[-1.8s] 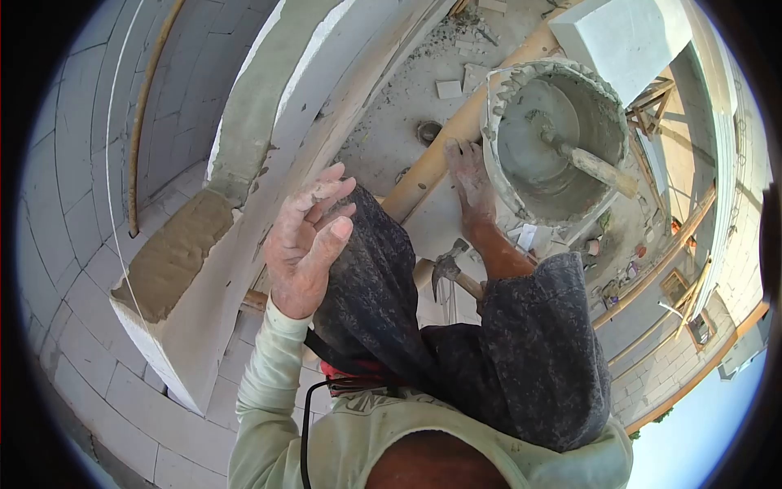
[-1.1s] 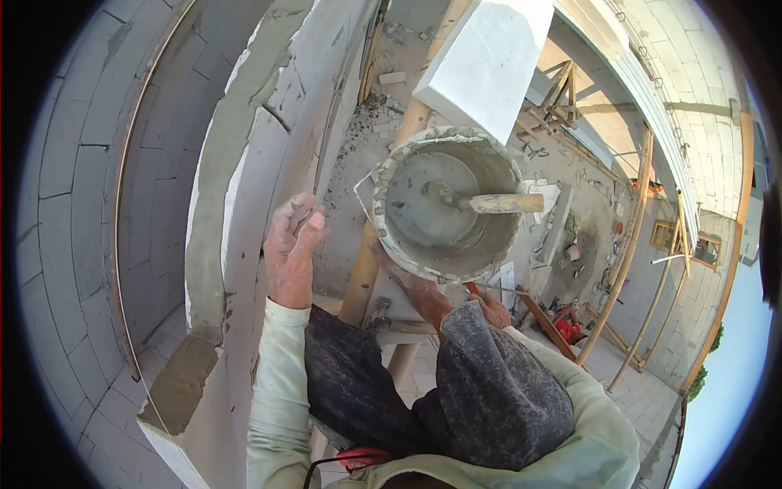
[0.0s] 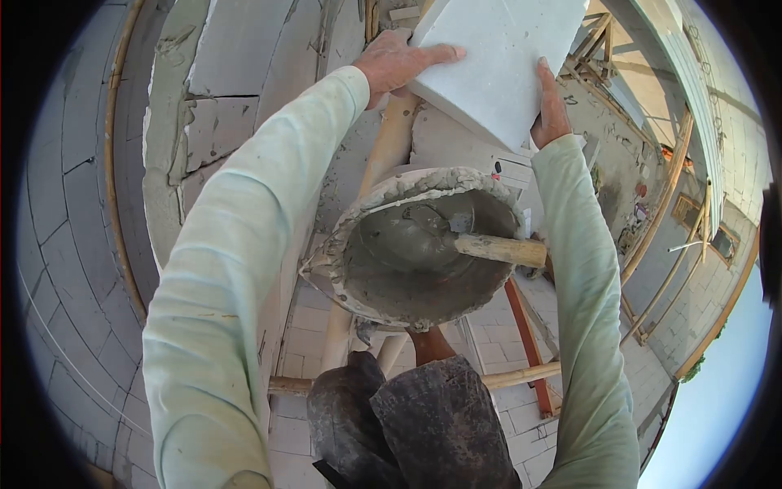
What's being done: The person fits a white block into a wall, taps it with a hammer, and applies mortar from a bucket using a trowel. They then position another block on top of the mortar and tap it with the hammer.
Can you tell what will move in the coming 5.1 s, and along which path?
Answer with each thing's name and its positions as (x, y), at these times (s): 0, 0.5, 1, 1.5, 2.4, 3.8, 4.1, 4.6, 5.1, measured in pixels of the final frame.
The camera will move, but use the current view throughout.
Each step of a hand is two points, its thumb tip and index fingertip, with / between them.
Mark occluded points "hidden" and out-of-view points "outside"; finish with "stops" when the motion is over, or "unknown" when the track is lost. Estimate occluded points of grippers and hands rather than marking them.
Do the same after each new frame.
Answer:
large white block: (495, 61) (573, 40) (665, 114) (761, 241) hidden outside outside hidden hidden
left hand: (465, 57)/(430, 48) (594, 2)/(520, 12) (723, 350)/(574, 244) unknown
right hand: (541, 57)/(524, 59) (633, 50)/(601, 45) (710, 216)/(658, 211) unknown

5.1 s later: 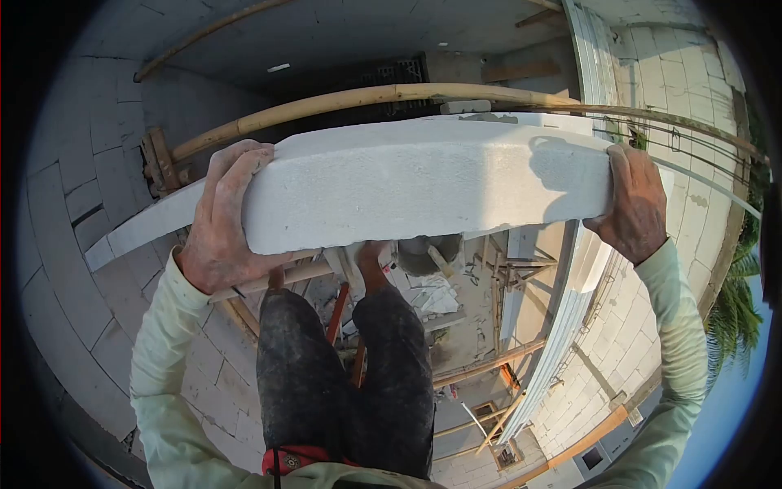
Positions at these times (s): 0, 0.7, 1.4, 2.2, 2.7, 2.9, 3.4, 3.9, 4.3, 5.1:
large white block: (434, 189) (389, 131) (377, 144) (367, 147) (365, 151) (368, 151) (366, 150) (369, 150) (387, 138) (442, 139)
left hand: (299, 243)/(271, 146) (291, 174)/(287, 120) (295, 193)/(291, 135) (290, 174)/(284, 140) (287, 177)/(284, 150) (287, 179)/(284, 152) (287, 175)/(282, 150) (285, 173)/(280, 148) (287, 172)/(284, 147) (294, 171)/(288, 149)
right hand: (595, 206)/(610, 147) (513, 137)/(504, 90) (481, 145)/(474, 108) (479, 151)/(470, 111) (482, 158)/(472, 113) (479, 158)/(471, 114) (477, 157)/(470, 113) (475, 154)/(470, 113) (495, 133)/(492, 96) (460, 136)/(484, 153)

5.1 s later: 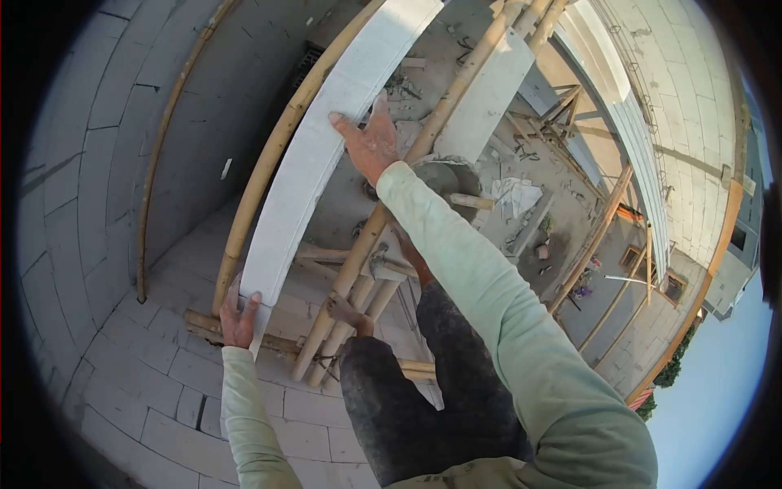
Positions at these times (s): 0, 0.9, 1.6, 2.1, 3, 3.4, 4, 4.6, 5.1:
large white block: (328, 132) (331, 122) (301, 183) (294, 192) (324, 124) (325, 125) (315, 115) (315, 115) (306, 139)
left hand: (257, 292)/(243, 273) (261, 292)/(245, 274) (264, 277)/(229, 252) (291, 306)/(239, 277) (282, 276)/(248, 256) (283, 278)/(239, 257) (281, 282)/(234, 262) stops
right hand: (331, 115)/(383, 92) (331, 115)/(381, 90) (332, 115)/(356, 92) (328, 112)/(342, 101) (371, 99)/(395, 93) (364, 119)/(373, 124) (350, 124)/(355, 122) (355, 122)/(353, 124) (361, 138)/(357, 140)

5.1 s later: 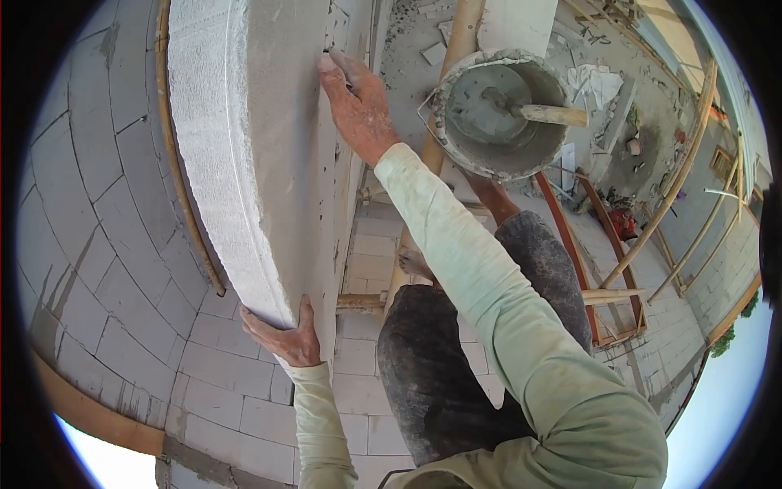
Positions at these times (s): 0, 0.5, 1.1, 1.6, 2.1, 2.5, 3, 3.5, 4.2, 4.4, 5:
large white block: (250, 116) (247, 159) (250, 177) (254, 166) (254, 102) (241, 77) (238, 54) (235, 54) (226, 53) (238, 71) (251, 186)
claw hammer with wooden handle: (463, 209) (462, 209) (418, 238) (364, 265) (387, 159) (380, 89) (365, 26) (362, 27) (359, 65) (390, 58) (474, 159)
left hand: (303, 299)/(240, 303) (304, 297)/(237, 303) (304, 295)/(237, 302) (305, 296)/(239, 303) (308, 298)/(241, 301) (304, 300)/(239, 303) (305, 300)/(238, 303) (307, 301)/(239, 303) (307, 298)/(240, 304) (307, 300)/(239, 306) (249, 328)/(231, 308)
right hand: (326, 75)/(336, 74) (471, 223)/(482, 204) (404, 253)/(406, 258) (354, 282)/(344, 291) (373, 183)/(359, 199) (371, 93)/(353, 120) (371, 19)/(349, 51) (358, 20)/(339, 55) (350, 72)/(336, 97) (375, 68)/(359, 92) (451, 183)/(446, 193)

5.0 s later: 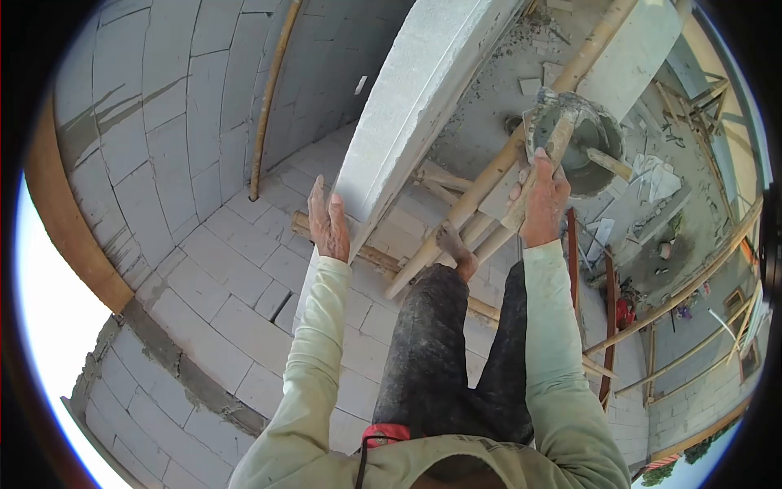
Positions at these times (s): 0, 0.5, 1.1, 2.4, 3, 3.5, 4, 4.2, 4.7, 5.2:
claw hammer with wooden handle: (556, 144) (435, 198) (383, 184) (471, 271) (451, 279) (436, 233) (433, 217) (417, 209) (458, 205) (493, 159)
left hand: (334, 192)/(317, 175) (345, 206)/(332, 193) (345, 208)/(336, 193) (373, 214)/(342, 191) (375, 212)/(343, 190) (386, 204)/(334, 178) (381, 203)/(335, 180) (387, 204)/(341, 179) (378, 202)/(331, 180) (373, 204)/(327, 179)
right hand: (540, 149)/(531, 158) (427, 233)/(445, 211) (387, 223)/(402, 199) (461, 299)/(479, 291) (435, 286)/(432, 288) (426, 237)/(413, 248) (422, 222)/(409, 228) (408, 218)/(398, 225) (446, 210)/(436, 215) (467, 180)/(474, 181)

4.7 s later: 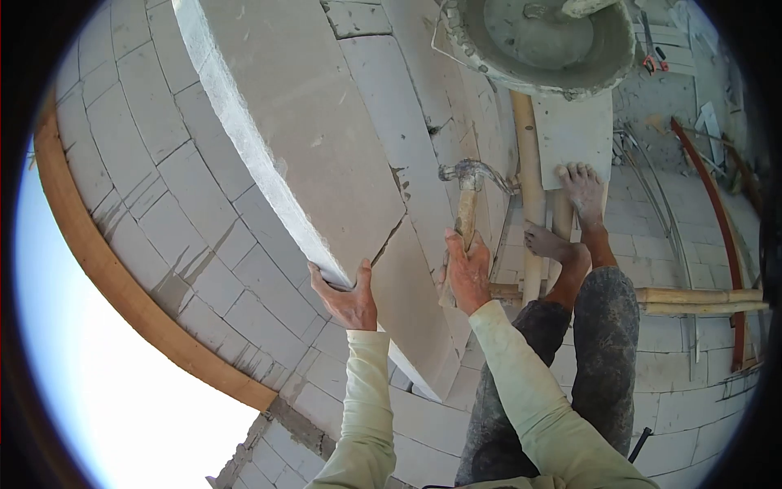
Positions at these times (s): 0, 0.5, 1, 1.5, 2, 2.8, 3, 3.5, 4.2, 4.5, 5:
claw hammer with wooden handle: (467, 208) (393, 135) (194, 222) (228, 176) (385, 199) (516, 209) (517, 201) (464, 170) (221, 140) (226, 134) (202, 122)
left hand: (365, 259)/(313, 260) (365, 262)/(310, 261) (367, 261)/(311, 258) (368, 260)/(311, 258) (318, 223)/(270, 222) (276, 144)/(271, 150) (250, 153)/(240, 149) (254, 157)/(252, 157) (262, 153)/(263, 156) stops
right hand: (446, 226)/(449, 236) (375, 188)/(406, 178) (234, 238)/(234, 213) (270, 198)/(270, 180) (392, 266)/(429, 246) (501, 257)/(531, 251) (505, 251)/(535, 243) (449, 230)/(486, 210) (237, 162)/(224, 127) (244, 156)/(228, 130) (228, 146)/(241, 115)

